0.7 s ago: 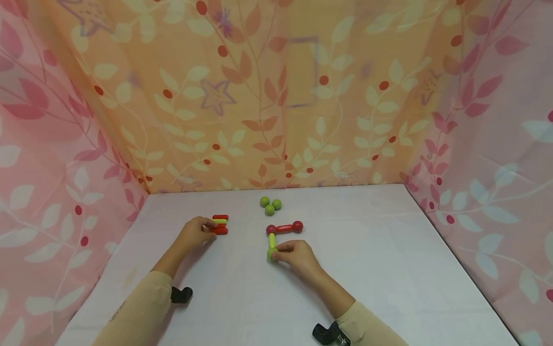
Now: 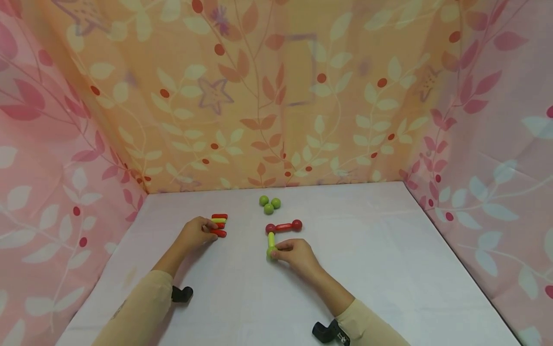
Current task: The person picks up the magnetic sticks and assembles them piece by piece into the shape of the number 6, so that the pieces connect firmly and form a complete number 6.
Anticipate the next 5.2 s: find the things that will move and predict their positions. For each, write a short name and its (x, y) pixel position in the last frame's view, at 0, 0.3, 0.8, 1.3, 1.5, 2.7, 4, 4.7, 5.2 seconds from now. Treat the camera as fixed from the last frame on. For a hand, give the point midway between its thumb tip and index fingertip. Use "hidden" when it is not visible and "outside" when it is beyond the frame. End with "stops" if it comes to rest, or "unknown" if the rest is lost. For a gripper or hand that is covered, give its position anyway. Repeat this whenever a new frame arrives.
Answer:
red magnetic stick: (219, 233) (220, 232) (220, 233) (221, 232) (225, 233) (246, 246) (263, 250) (266, 255) (266, 258)
left hand: (214, 234) (215, 235) (215, 236) (217, 237) (221, 237) (243, 253) (260, 258) (264, 261) (264, 264)
right hand: (271, 253) (271, 254) (271, 253) (271, 253) (271, 253) (270, 244) (267, 240) (266, 243) (266, 245)

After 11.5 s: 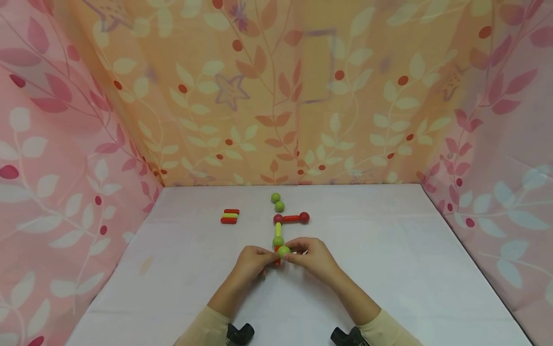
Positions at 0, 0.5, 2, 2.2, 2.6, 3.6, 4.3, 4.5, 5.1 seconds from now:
green magnetic ball: (284, 253) (277, 267) stops
left hand: (276, 260) (275, 256) (277, 258) (276, 257) (267, 254) (233, 227) (225, 224) stops
right hand: (283, 254) (277, 269) stops

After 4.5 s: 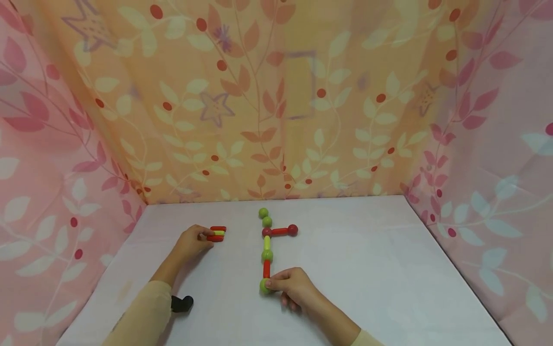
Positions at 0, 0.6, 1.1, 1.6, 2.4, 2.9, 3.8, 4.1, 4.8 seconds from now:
red magnetic stick: (266, 269) (266, 269) (266, 269) (266, 269) (266, 269) (266, 266) (264, 254) stops
red magnetic stick: (215, 238) (215, 241) (219, 242) (227, 247) (238, 264) (245, 271) (251, 279) (254, 280) (257, 283)
green magnetic ball: (265, 285) (265, 286) (265, 286) (265, 286) (265, 285) (264, 282) (262, 268) stops
magnetic stick and ball assembly: (267, 242) (267, 242) (267, 242) (267, 242) (267, 242) (266, 240) (267, 231) stops
left hand: (210, 240) (210, 243) (215, 247) (224, 253) (235, 270) (242, 278) (247, 287) (250, 288) (252, 290)

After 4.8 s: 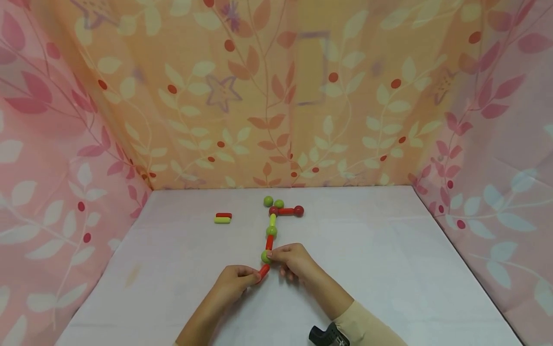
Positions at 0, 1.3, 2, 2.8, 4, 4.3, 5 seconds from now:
red magnetic stick: (264, 272) (270, 286) stops
left hand: (259, 279) (266, 288) (260, 267) (265, 263) stops
right hand: (267, 258) (267, 259) (268, 260) (266, 263) (274, 278) (272, 285) (271, 290)

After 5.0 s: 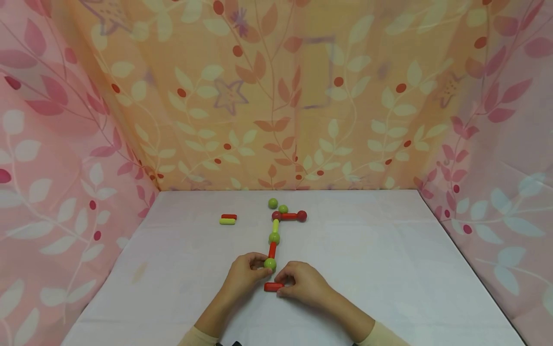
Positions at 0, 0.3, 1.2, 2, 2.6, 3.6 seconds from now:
red magnetic stick: (274, 286) (274, 288) (290, 236) (288, 239) stops
right hand: (275, 291) (275, 291) (292, 238) (291, 240) (290, 242) (288, 233)

